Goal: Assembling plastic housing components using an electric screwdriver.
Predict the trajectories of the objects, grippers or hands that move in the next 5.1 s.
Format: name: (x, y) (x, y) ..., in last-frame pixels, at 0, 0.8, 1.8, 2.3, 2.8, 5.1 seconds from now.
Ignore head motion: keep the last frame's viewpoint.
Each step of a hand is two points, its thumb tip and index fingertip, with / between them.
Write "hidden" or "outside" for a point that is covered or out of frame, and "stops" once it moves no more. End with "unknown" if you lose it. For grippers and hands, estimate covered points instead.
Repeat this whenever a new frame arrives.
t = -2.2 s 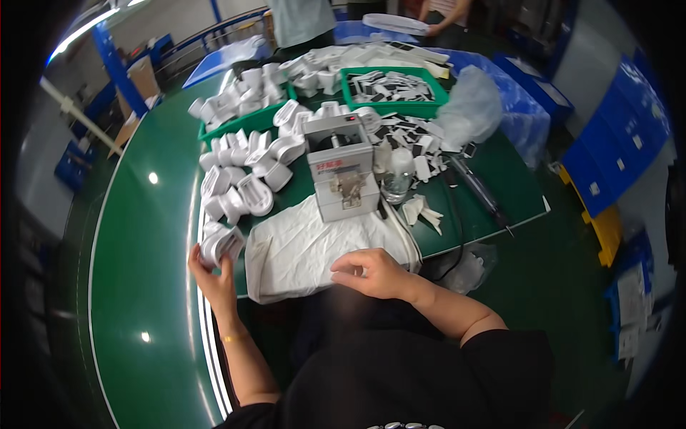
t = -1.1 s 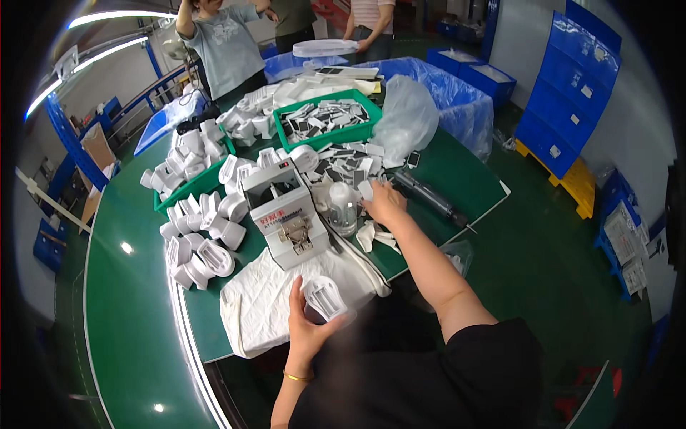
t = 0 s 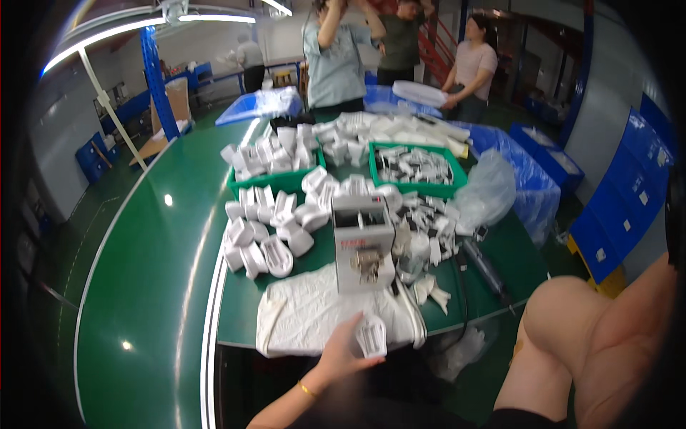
left hand: (380, 360)/(360, 315) (380, 360)/(357, 316) (373, 361)/(354, 316) (378, 362)/(360, 317) (381, 362)/(363, 317) (373, 348)/(356, 318)
right hand: (616, 313)/(626, 299) (614, 339)/(640, 324) unknown

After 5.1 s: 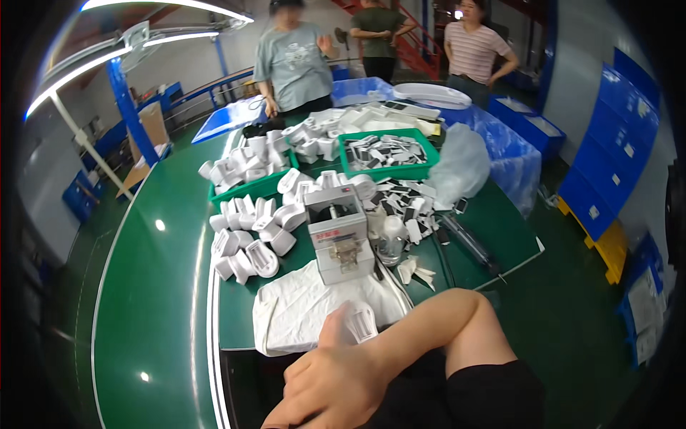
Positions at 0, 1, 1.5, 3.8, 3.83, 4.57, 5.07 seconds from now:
left hand: (366, 332)/(345, 305) (377, 343)/(352, 302) (376, 344)/(349, 303) (354, 334)/(344, 306) stops

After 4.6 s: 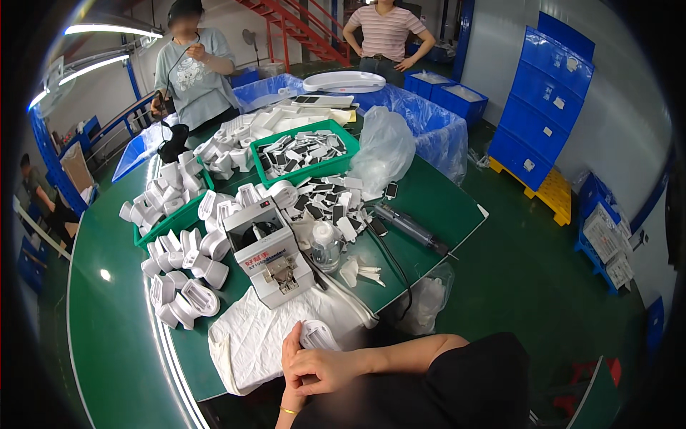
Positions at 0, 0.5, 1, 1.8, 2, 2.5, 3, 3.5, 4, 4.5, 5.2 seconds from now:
white plastic cover plate: hidden hidden hidden hidden hidden hidden hidden (342, 230) (352, 259) (325, 344) (325, 344)
left hand: (313, 349)/(296, 322) (313, 349)/(298, 322) (313, 349)/(298, 322) (313, 349)/(295, 323) (312, 349)/(295, 324) (313, 349)/(296, 324) (338, 359)/(296, 324) (338, 359)/(298, 325) (342, 355)/(300, 318) stops
right hand: (301, 393)/(297, 385) (301, 392)/(300, 383) (301, 392)/(301, 383) (299, 393)/(301, 384) (299, 394)/(301, 385) (300, 393)/(298, 385) (346, 237)/(351, 234) (351, 237)/(356, 228) (354, 254)/(350, 239) (320, 338)/(313, 327) (323, 332)/(315, 324)

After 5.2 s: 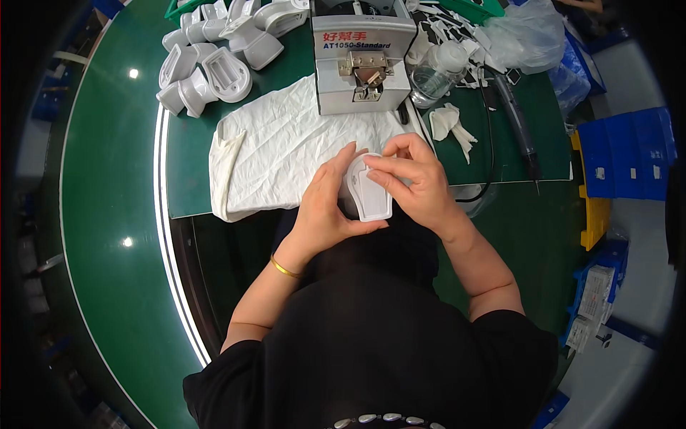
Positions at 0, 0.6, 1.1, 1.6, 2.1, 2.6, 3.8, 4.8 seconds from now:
white plastic housing: (367, 189) (370, 203) (368, 195) (364, 186) stops
white plastic cover plate: (372, 194) (372, 218) (372, 200) (366, 190) stops
dark gray electric screwdriver: (517, 123) (517, 123) (517, 123) (513, 102) (526, 14) outside (452, 79) (404, 55)
left hand: (382, 222)/(354, 145) (367, 220)/(351, 160) (381, 227)/(361, 155) (374, 216)/(356, 152) (380, 216)/(364, 157) (380, 218)/(376, 173) (377, 216)/(379, 172) unknown
right hand: (377, 177)/(373, 161) (377, 210)/(373, 168) (386, 181)/(380, 150) (505, 110)/(524, 108) (470, 1)/outside (377, 7)/outside (385, 125)/(398, 69) (373, 114)/(381, 62)

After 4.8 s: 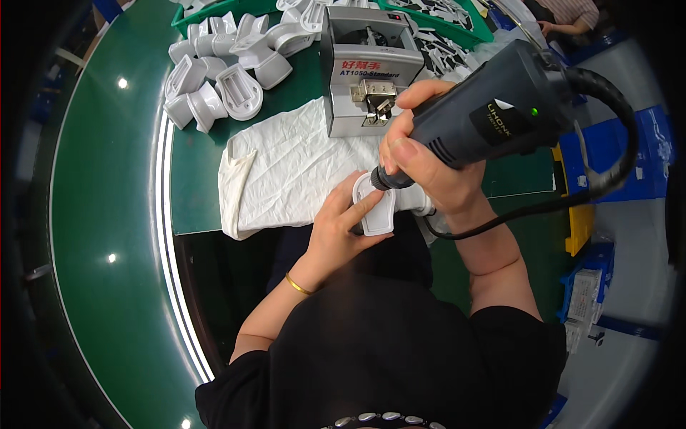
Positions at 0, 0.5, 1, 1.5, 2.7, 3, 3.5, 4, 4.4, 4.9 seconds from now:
dark gray electric screwdriver: (472, 120) (512, 124) (510, 144) stops
small white wiping rag: (441, 148) (441, 148) (434, 143) (469, 85) (442, 114) (377, 181) (389, 191) (377, 198) (386, 209) (386, 227)
right hand: (398, 144)/(405, 97) (500, 132)/(520, 126) (434, 143)/(440, 135) (476, 89)/(475, 83) (449, 123)/(448, 116) (389, 186)/(384, 178) (394, 195)/(388, 187) (382, 197)/(378, 188) (387, 211)/(382, 203) (397, 233)/(386, 226)

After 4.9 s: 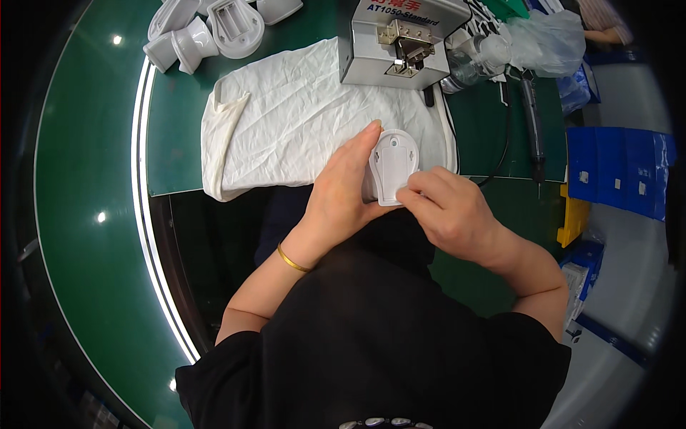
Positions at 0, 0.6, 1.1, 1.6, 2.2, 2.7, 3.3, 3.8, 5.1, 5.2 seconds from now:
white plastic housing: (391, 167) (394, 166) (390, 170) (383, 159) (357, 125) outside hidden hidden hidden hidden
white plastic cover plate: (394, 172) (397, 169) (391, 171) (357, 157) hidden hidden hidden hidden hidden hidden
small white wiping rag: (402, 194) (439, 154) (465, 125) (493, 116) stops
gray screw feeder machine: (401, 21) (401, 21) (401, 21) (401, 21) (401, 21) (401, 21) (401, 21) (401, 21) (387, 21) (386, 21)
left hand: (394, 198)/(376, 124) (395, 197)/(377, 119) (397, 202)/(365, 113) (388, 208)/(320, 100) (302, 144)/(332, 112) outside unknown
right hand: (413, 203)/(403, 194) (415, 211)/(405, 200) (467, 136)/(465, 126) (433, 174)/(411, 135) (349, 173)/(352, 133) (339, 153)/(336, 127) (351, 146)/(345, 137) (350, 140)/(346, 131) (467, 18)/(435, 2) (460, 6)/outside

